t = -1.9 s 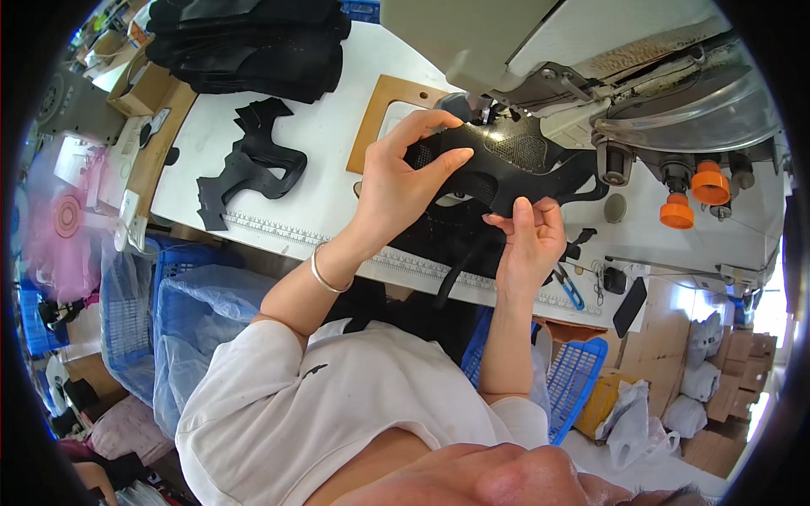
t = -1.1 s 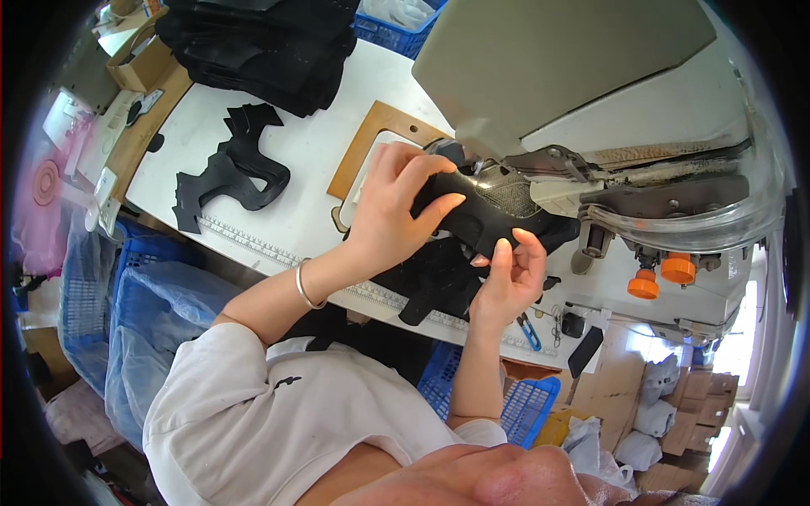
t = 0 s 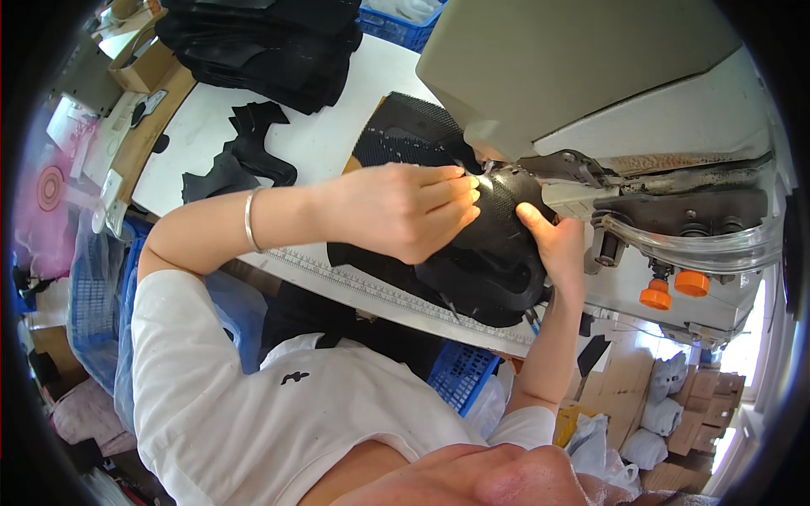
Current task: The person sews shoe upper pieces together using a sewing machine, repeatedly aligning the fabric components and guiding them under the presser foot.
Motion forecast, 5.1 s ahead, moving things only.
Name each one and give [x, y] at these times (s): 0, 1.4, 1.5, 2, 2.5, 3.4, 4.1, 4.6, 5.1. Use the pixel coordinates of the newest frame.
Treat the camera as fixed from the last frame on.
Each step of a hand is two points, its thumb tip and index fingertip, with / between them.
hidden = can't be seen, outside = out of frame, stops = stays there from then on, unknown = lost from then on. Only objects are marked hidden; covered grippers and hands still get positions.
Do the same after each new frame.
black shoe upper with stitched overlay: [475, 228] [472, 257] [474, 253] [476, 246] [468, 241] [473, 242] [483, 230] [472, 210] [464, 188]
left hand: [449, 215]/[464, 202] [452, 250]/[467, 246] [449, 250]/[467, 246] [445, 236]/[460, 232] [435, 227]/[448, 223] [443, 196]/[458, 193] [460, 272]/[479, 211] [418, 245]/[442, 223] [418, 218]/[435, 201]
right hand: [516, 207]/[531, 194] [496, 271]/[496, 266] [497, 271]/[497, 266] [510, 269]/[507, 263] [493, 271]/[493, 267] [502, 251]/[503, 236] [487, 238]/[488, 228] [464, 224]/[474, 213] [466, 204]/[473, 197]

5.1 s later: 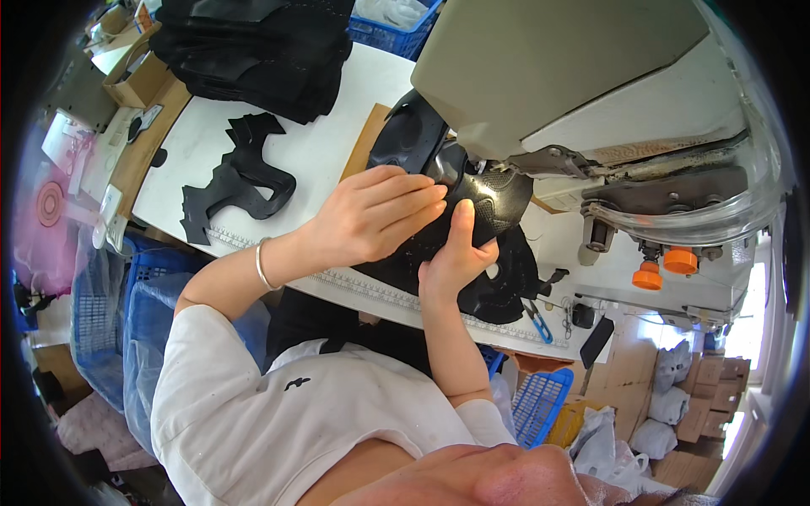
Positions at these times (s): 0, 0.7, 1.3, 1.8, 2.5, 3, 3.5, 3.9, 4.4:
black shoe upper with stitched overlay: [458, 187] [465, 193] [458, 196] [463, 193] [462, 205] [453, 207] [453, 207] [462, 208] [461, 211]
left hand: [416, 218]/[431, 201] [443, 183]/[450, 172] [449, 186]/[456, 173] [449, 187]/[459, 171] [454, 197]/[468, 179] [442, 204]/[456, 178] [427, 222]/[459, 185] [436, 224]/[466, 185] [435, 218]/[453, 195]
right hand: [461, 203]/[467, 196] [472, 203]/[466, 212] [492, 190]/[487, 190] [497, 180]/[492, 195] [513, 165]/[522, 157] [433, 229]/[427, 212] [430, 227]/[417, 222] [446, 228]/[431, 225] [445, 231]/[435, 219]

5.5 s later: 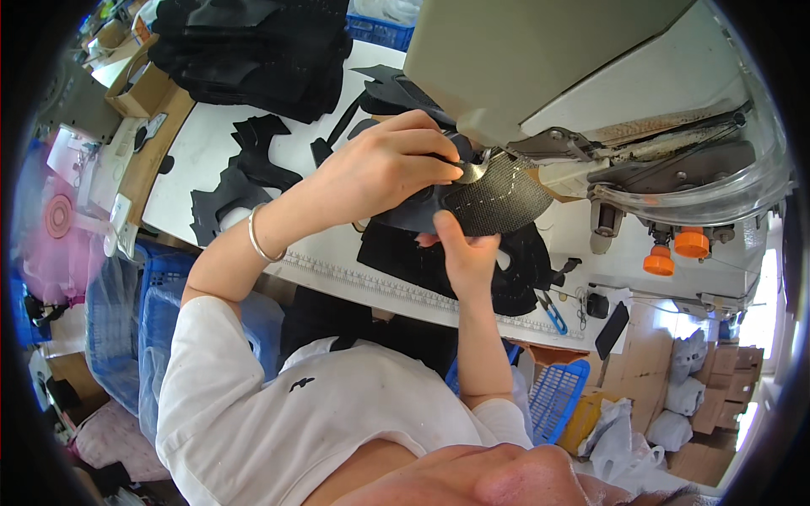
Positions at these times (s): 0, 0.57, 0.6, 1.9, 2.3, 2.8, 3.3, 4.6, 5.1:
black shoe upper with stitched overlay: [443, 192] [442, 187] [443, 187] [445, 172] [456, 216] [455, 216] [455, 208] [466, 205] [475, 223]
left hand: [430, 185]/[450, 170] [419, 188]/[444, 173] [419, 187]/[444, 174] [448, 188]/[469, 167] [450, 190]/[466, 169] [426, 180]/[457, 179] [426, 205]/[458, 187] [438, 230]/[459, 230] [452, 208]/[468, 203]
right hand: [442, 212]/[440, 202] [430, 198]/[425, 188] [429, 199]/[423, 190] [465, 199]/[458, 200] [486, 190]/[479, 205] [505, 182]/[511, 211] [531, 229]/[535, 228] [521, 231]/[517, 253] [532, 215]/[525, 232]

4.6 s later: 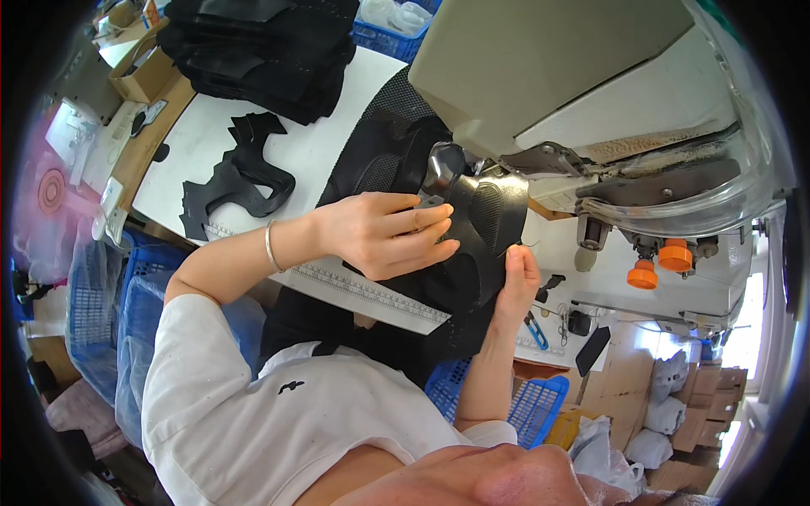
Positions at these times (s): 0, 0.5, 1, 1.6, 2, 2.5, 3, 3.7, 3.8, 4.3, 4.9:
black shoe upper with stitched overlay: [456, 215] [463, 234] [463, 233] [460, 207] [446, 195] [439, 190] [425, 170] [456, 165] [460, 167] [481, 178] [496, 153]
left hand: [426, 238]/[447, 239] [441, 217]/[458, 213] [429, 195]/[449, 189] [411, 202]/[450, 187] [428, 256]/[451, 234] [436, 241]/[456, 220] [460, 221]/[479, 204] [451, 219]/[455, 207] [449, 213]/[467, 195] [451, 187]/[458, 173] [482, 124]/[476, 122]
right hand: [508, 244]/[502, 265] [519, 229]/[511, 245] [514, 226]/[509, 253] [477, 229]/[477, 255] [480, 219]/[476, 244] [487, 200]/[480, 228] [515, 202]/[512, 181] [506, 226]/[505, 194] [504, 237]/[504, 196] [508, 225]/[508, 179] [525, 197]/[529, 159]

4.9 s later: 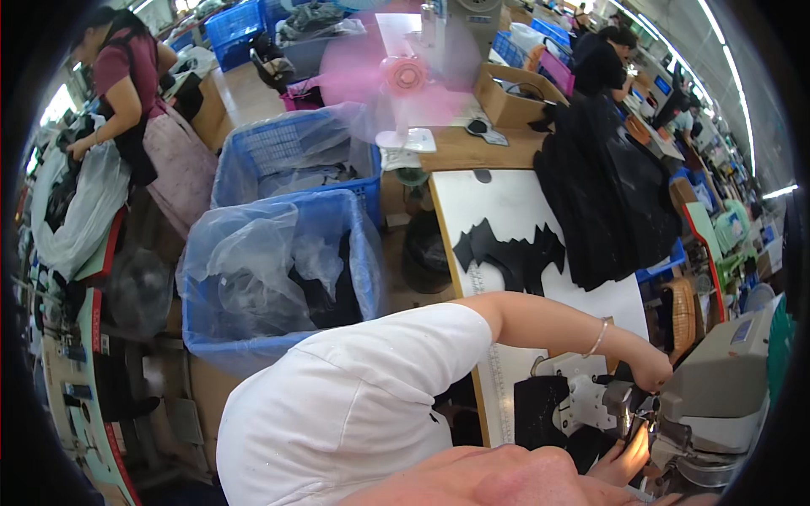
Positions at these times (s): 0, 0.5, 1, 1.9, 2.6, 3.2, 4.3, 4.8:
black shoe upper with stitched overlay: [633, 405] [594, 358] [560, 417] [530, 405] [615, 183] [622, 210] stops
black mesh shoe upper panel: [544, 417] [544, 417] [544, 417] [544, 417] [540, 437] [584, 467] [576, 433] [576, 438]
black cut-out overlay piece: [513, 256] [513, 256] [513, 256] [513, 256] [513, 256] [514, 251] [599, 436] [593, 450]
left hand: [648, 382]/[646, 377] [514, 450]/[568, 422] [576, 382]/[593, 348] [571, 357]/[568, 361] [602, 119]/[582, 93] [533, 236]/[549, 245] [586, 417]/[604, 421] [594, 429]/[620, 425]
right hand: [624, 444]/[649, 425] [576, 438]/[583, 421] [536, 440]/[556, 427] [560, 416]/[561, 407] [567, 464]/[593, 457] [607, 481]/[633, 471] [612, 443]/[617, 447] [612, 443]/[619, 440]

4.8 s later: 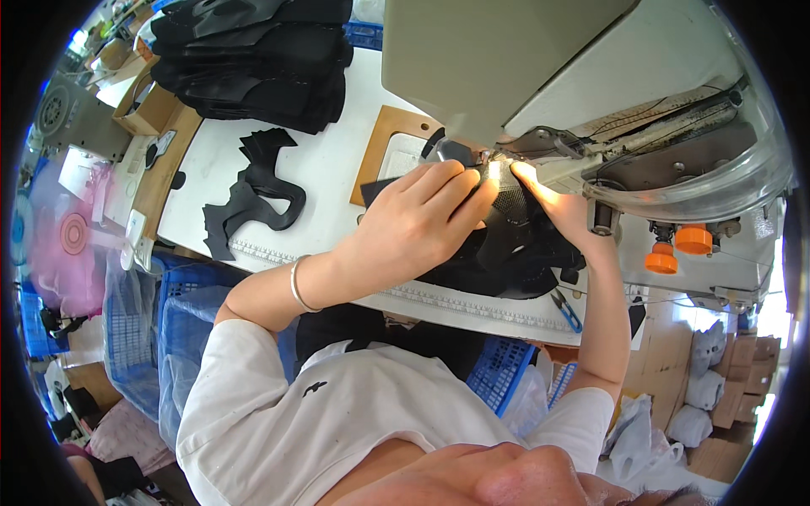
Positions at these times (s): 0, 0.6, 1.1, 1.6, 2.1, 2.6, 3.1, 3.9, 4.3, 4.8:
black mesh shoe upper panel: [481, 234] [482, 225] [479, 218] [491, 202] [486, 203] [468, 204] [459, 203] [472, 234] [474, 250] [475, 246]
black cut-out overlay piece: [506, 230] [504, 228] [510, 220] [505, 216] [500, 216] [504, 197] [511, 204] [494, 237] [501, 250] [502, 242]
left hand: [468, 226]/[486, 195] [467, 220]/[475, 186] [473, 221]/[469, 190] [466, 193]/[454, 164] [462, 193]/[452, 166] [491, 241]/[503, 207] [478, 220]/[491, 195] [439, 203]/[464, 191] [467, 245]/[483, 235] [462, 240]/[481, 233]
right hand: [529, 190]/[535, 177] [547, 170]/[543, 161] [585, 196]/[604, 190] [513, 234]/[519, 226] [510, 234]/[540, 224] [528, 219]/[544, 194] [560, 190]/[569, 179] [535, 251]/[524, 231] [516, 264]/[512, 253] [513, 260]/[512, 253]

